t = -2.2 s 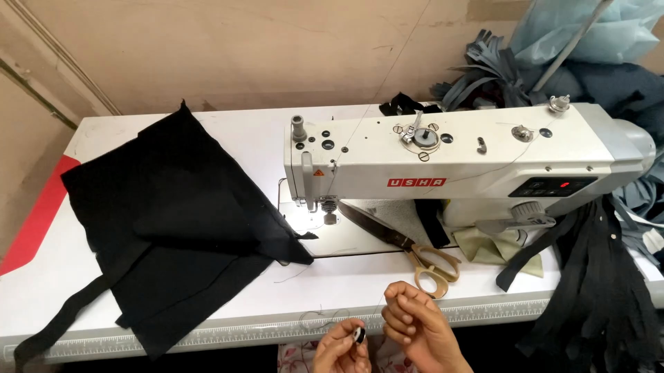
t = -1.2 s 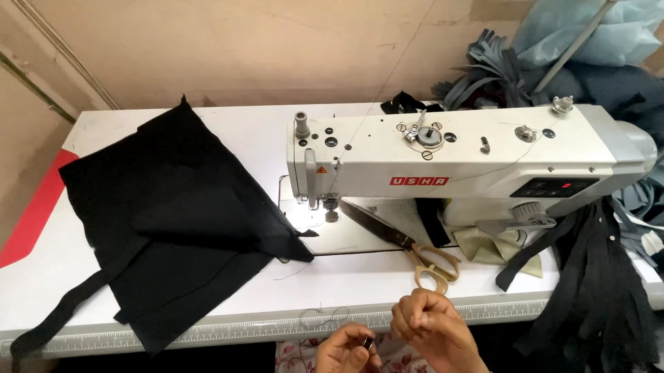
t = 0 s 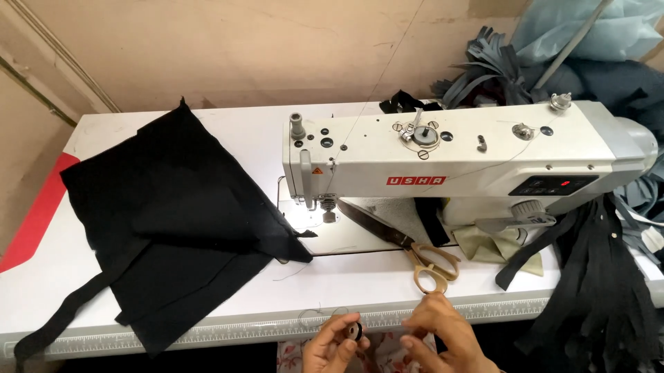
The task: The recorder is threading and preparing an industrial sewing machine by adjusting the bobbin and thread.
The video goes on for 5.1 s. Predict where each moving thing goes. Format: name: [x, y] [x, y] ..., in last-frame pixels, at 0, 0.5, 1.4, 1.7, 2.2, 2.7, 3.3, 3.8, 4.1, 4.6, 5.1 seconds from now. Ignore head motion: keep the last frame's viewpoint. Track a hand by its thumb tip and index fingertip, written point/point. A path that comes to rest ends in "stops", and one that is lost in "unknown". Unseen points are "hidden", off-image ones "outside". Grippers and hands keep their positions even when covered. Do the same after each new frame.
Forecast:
small metal bobbin with black thread: [355, 332] [355, 330] [361, 334] [357, 332] [364, 331] [364, 327] [354, 335] [352, 322] [327, 308] [328, 311] [317, 318]
left hand: [353, 337]/[355, 318] [355, 338]/[355, 315] [357, 341]/[357, 327] [353, 339]/[341, 317] [353, 334]/[356, 321] [355, 332]/[357, 317] [360, 340]/[365, 332] [351, 323]/[356, 311] [333, 316]/[331, 299] [335, 314]/[330, 300] [329, 318]/[320, 327]
right hand: [404, 350]/[406, 335] [369, 337]/[366, 322] [375, 332]/[377, 319] [373, 338]/[370, 315] [368, 325]/[374, 320] [367, 322]/[375, 317] [375, 306]/[381, 307] [401, 280]/[399, 288] [404, 281]/[398, 291] [399, 322]/[399, 313] [391, 305]/[393, 301]

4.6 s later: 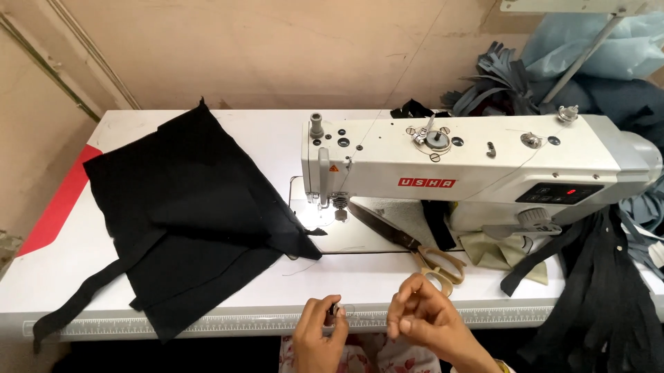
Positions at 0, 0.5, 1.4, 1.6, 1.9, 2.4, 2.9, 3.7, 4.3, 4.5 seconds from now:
small metal bobbin with black thread: [335, 309] [323, 316] [339, 314] [353, 324] [360, 339] [358, 326] [356, 312] [339, 294] [297, 284] [300, 286]
left hand: [342, 312]/[337, 298] [335, 317]/[325, 325] [341, 314]/[339, 297] [356, 330]/[340, 310] [365, 344]/[340, 318] [358, 334]/[355, 303] [363, 318]/[359, 302] [336, 298]/[341, 285] [294, 290]/[299, 285] [292, 290]/[301, 289]
right hand: [406, 318]/[406, 311] [398, 303]/[399, 300] [389, 308]/[386, 300] [379, 319]/[367, 304] [378, 339]/[355, 327] [358, 335]/[361, 319] [377, 302]/[377, 301] [391, 299]/[390, 308] [448, 292]/[445, 302] [446, 302]/[451, 319]

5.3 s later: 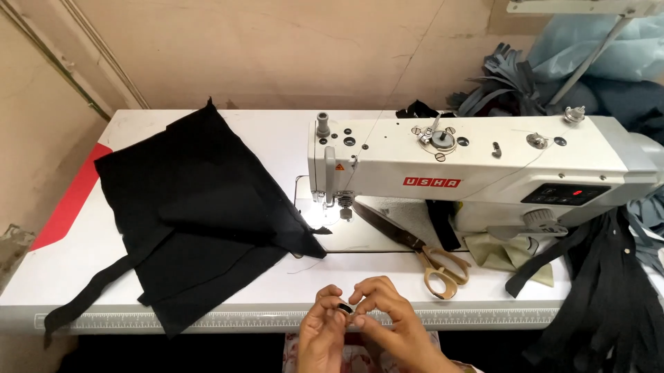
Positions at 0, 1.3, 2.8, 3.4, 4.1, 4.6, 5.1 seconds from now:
small metal bobbin with black thread: [345, 308] [338, 309] [327, 300] [369, 320] [351, 320] [338, 320] [326, 311]
left hand: [339, 313]/[340, 305] [340, 316]/[335, 294] [328, 302]/[326, 300] [369, 324]/[365, 311] [357, 324]/[365, 310] [337, 325]/[337, 313] [323, 311]/[321, 306]
right hand: [355, 324]/[356, 316] [369, 328]/[363, 321] [443, 280]/[422, 265] [469, 281]/[430, 242] [468, 264]/[439, 233] [482, 269]/[470, 278] [428, 369]/[450, 354]

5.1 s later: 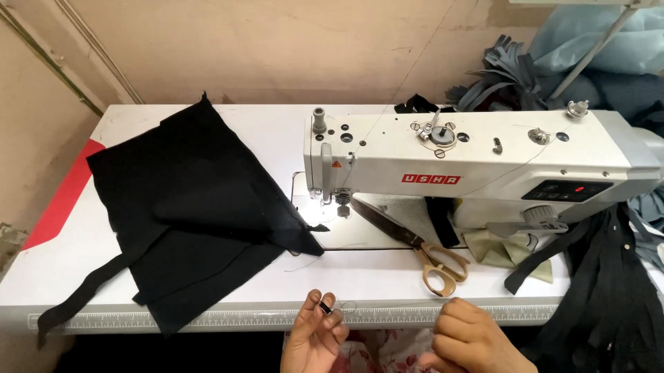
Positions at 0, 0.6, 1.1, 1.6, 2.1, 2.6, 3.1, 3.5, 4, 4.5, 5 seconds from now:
small metal bobbin with black thread: [325, 308] [338, 307] [329, 308] [346, 322] [360, 328] [352, 332] [351, 327] [349, 324] [346, 327] [330, 313] [321, 331]
left hand: [321, 307]/[320, 302] [342, 315]/[344, 299] [328, 304]/[336, 308] [343, 321]/[347, 319] [362, 338]/[357, 324] [357, 329]/[351, 321] [355, 326]/[333, 320] [339, 313]/[349, 312] [348, 333]/[341, 330] [324, 310]/[328, 302] [315, 328]/[322, 318]
right hand: [427, 366]/[449, 351] [409, 304]/[422, 251] [434, 294]/[439, 271] [380, 323]/[380, 285] [375, 323]/[376, 327] [380, 335]/[383, 342] [393, 323]/[396, 332] [401, 302]/[403, 312] [401, 291]/[401, 297] [410, 290]/[411, 298] [414, 281]/[416, 287]

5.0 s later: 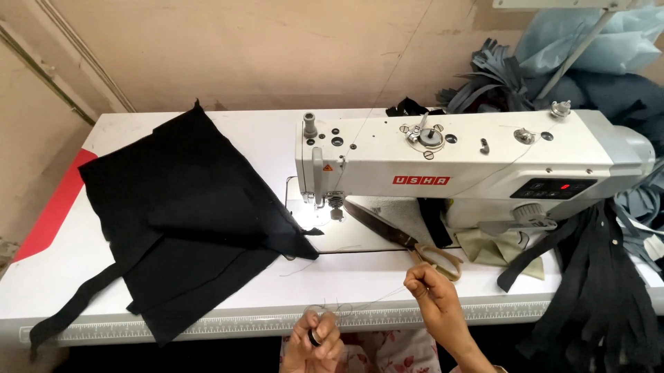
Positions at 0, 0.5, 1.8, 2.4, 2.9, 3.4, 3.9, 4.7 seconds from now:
small metal bobbin with black thread: [314, 338] [326, 335] hidden [374, 319] [377, 340] [383, 366] [361, 341] [348, 323]
left hand: [308, 334]/[315, 324] [320, 329]/[331, 318] [402, 328]/[429, 324] [375, 324]/[380, 320] [376, 342]/[377, 329] [381, 370]/[383, 348] [354, 335]/[354, 323] [337, 320]/[361, 325]
right hand: [406, 283]/[408, 290] [437, 280]/[439, 285] [441, 284]/[440, 291] [521, 295]/[515, 300] [392, 354]/[386, 312] [397, 334]/[396, 335] [416, 321]/[417, 321] [429, 304]/[426, 304]

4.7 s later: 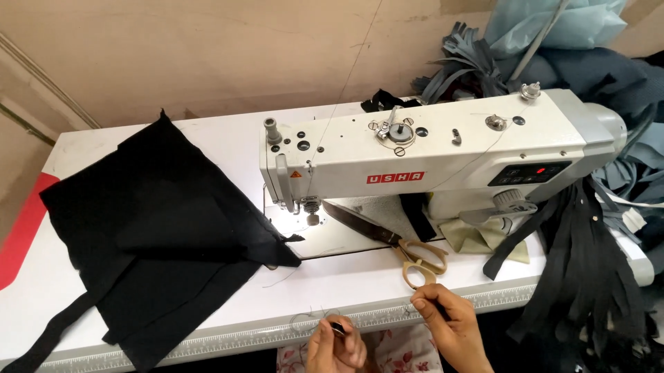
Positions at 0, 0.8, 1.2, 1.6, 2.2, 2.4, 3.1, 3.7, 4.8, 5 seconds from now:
small metal bobbin with black thread: [337, 327] [347, 325] [328, 323] [340, 340] hidden hidden hidden hidden [369, 366] [365, 359]
left hand: [326, 325]/[351, 328] [350, 326]/[338, 314] [333, 333]/[334, 318] [345, 338]/[337, 323] [302, 303]/[296, 307] [344, 310]/[334, 297] [384, 349]/[395, 350] [367, 369]/[359, 319] [367, 372]/[367, 358] [361, 360]/[361, 350]
right hand: [417, 302]/[415, 303] [442, 335]/[442, 339] [462, 293]/[455, 295] [510, 297]/[502, 294] [550, 300]/[537, 304] [503, 295]/[500, 299] [616, 268]/[601, 273] outside/[373, 352] outside/[390, 365] outside/[390, 372]

